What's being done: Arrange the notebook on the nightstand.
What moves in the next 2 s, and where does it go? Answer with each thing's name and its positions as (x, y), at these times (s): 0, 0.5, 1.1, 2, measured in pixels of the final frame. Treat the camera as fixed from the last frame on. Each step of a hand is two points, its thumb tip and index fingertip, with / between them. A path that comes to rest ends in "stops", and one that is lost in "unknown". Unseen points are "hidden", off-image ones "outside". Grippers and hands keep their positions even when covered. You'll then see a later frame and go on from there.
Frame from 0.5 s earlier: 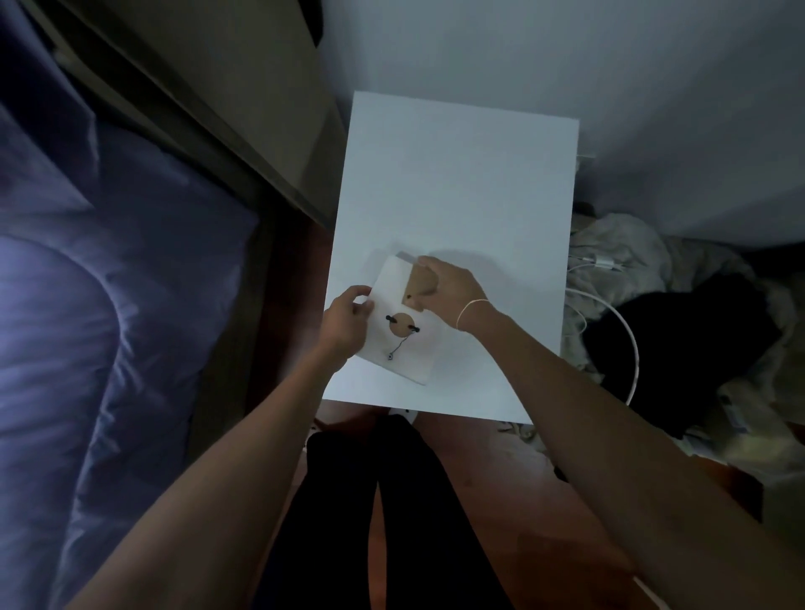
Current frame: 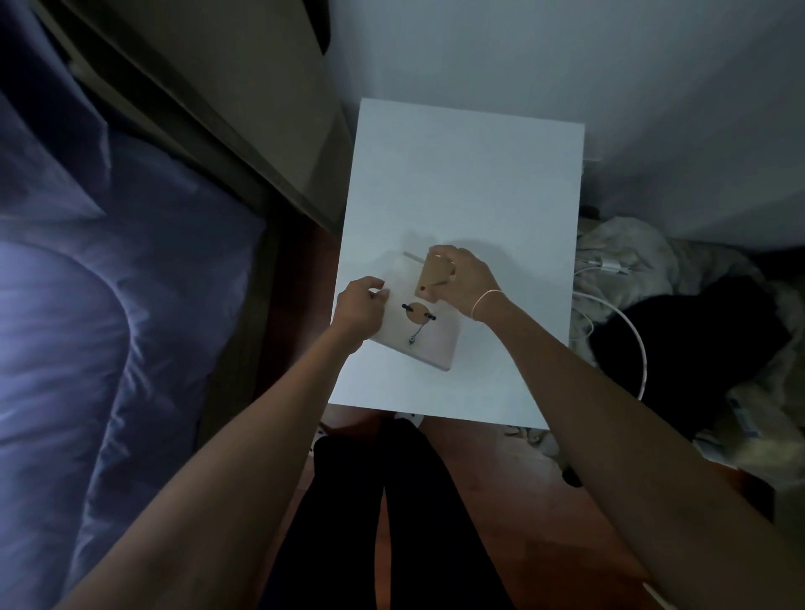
white notebook-like board with cartoon cover and fold-out stand: (420, 312) (450, 274) (458, 236) (460, 132)
left hand: (383, 286)/(382, 282) (412, 265)/(417, 262) (409, 249)/(424, 234) (428, 178)/(424, 136)
right hand: (425, 294)/(430, 254) (505, 303)/(488, 275) (477, 292)/(490, 245) (481, 186)/(504, 140)

